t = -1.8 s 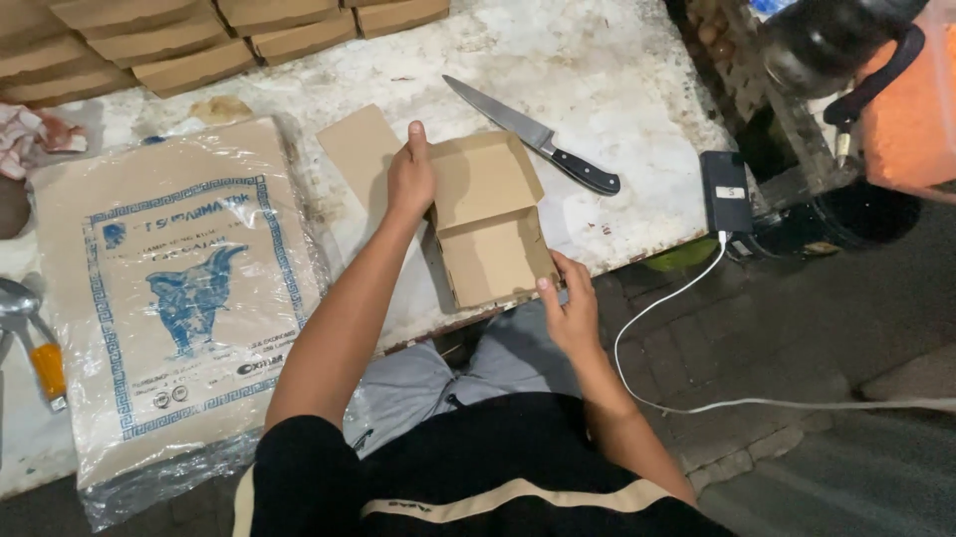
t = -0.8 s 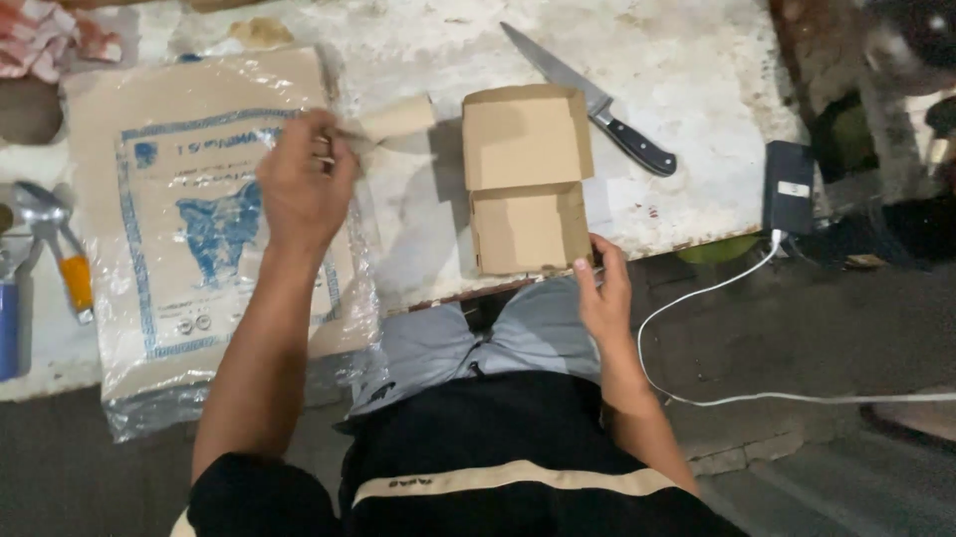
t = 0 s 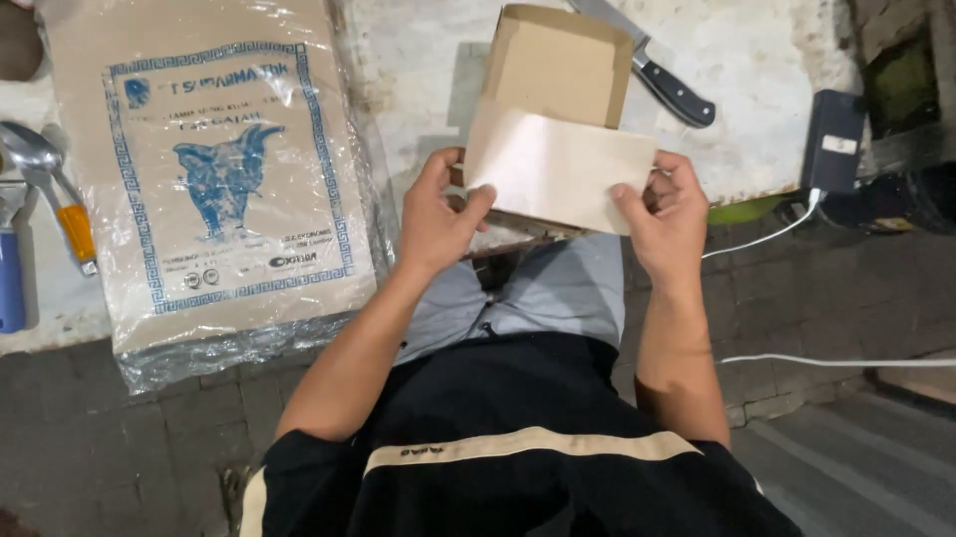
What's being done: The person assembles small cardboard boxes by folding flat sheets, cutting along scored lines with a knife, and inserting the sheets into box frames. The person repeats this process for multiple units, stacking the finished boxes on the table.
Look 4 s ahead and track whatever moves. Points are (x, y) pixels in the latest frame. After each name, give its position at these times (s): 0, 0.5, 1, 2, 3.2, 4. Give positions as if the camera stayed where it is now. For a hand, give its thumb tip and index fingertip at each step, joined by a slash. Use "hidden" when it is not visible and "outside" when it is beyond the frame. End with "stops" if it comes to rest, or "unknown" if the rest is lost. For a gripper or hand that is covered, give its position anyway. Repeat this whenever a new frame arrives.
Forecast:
small brown cardboard box: (557, 101) (551, 125) (551, 127) (555, 153) (515, 115) hidden
small brown paper liner: (559, 169) (538, 178) (529, 182) hidden hidden hidden
left hand: (488, 188)/(472, 154) (488, 177)/(490, 120) (467, 186)/(466, 181) (475, 191)/(528, 177) (497, 229)/(501, 182) (381, 297)/(334, 203)
right hand: (619, 189)/(645, 158) (587, 195)/(586, 185) (580, 214)/(575, 199) (589, 204)/(660, 159) (585, 178)/(607, 143) outside

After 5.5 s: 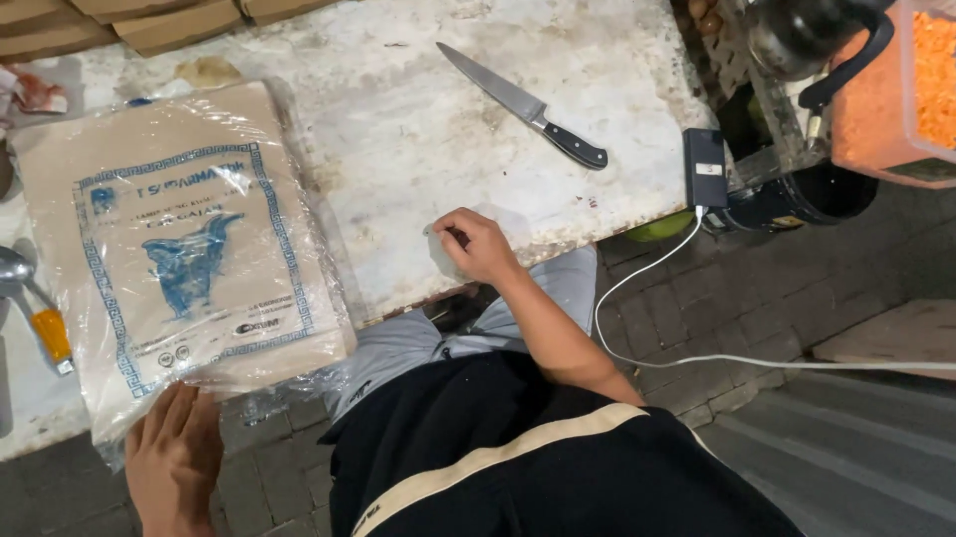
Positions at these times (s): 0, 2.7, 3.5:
stack of large brown paper sheets: hidden outside (169, 305)
left hand: (205, 414)/(211, 404) outside (251, 413)/(228, 427)
right hand: (445, 234)/(436, 230) (409, 119)/(396, 123) (331, 242)/(337, 214)

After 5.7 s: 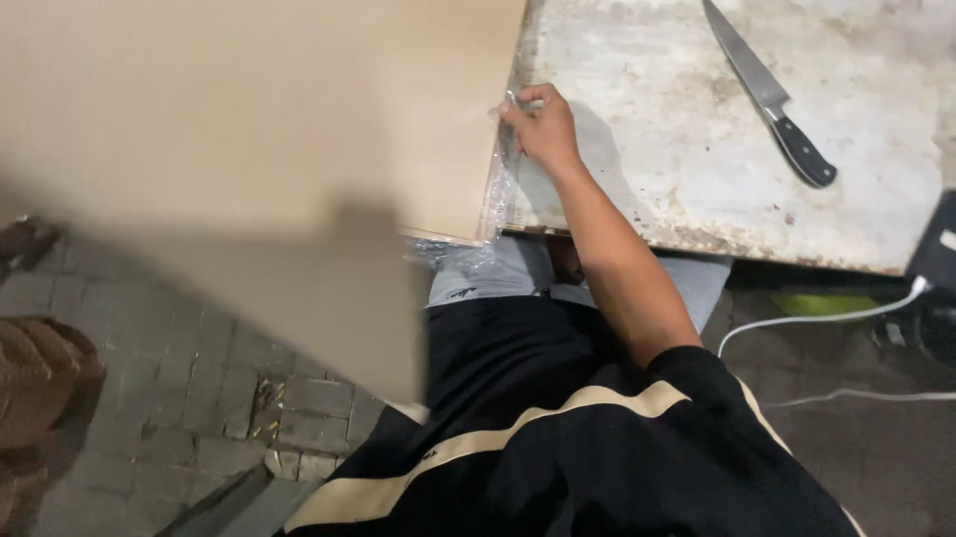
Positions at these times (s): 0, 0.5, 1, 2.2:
large brown paper sheet: hidden hidden (709, 104) (676, 142)
right hand: (504, 105)/(522, 101) (699, 270)/(734, 160) (686, 195)/(708, 184) (791, 186)/(804, 191)

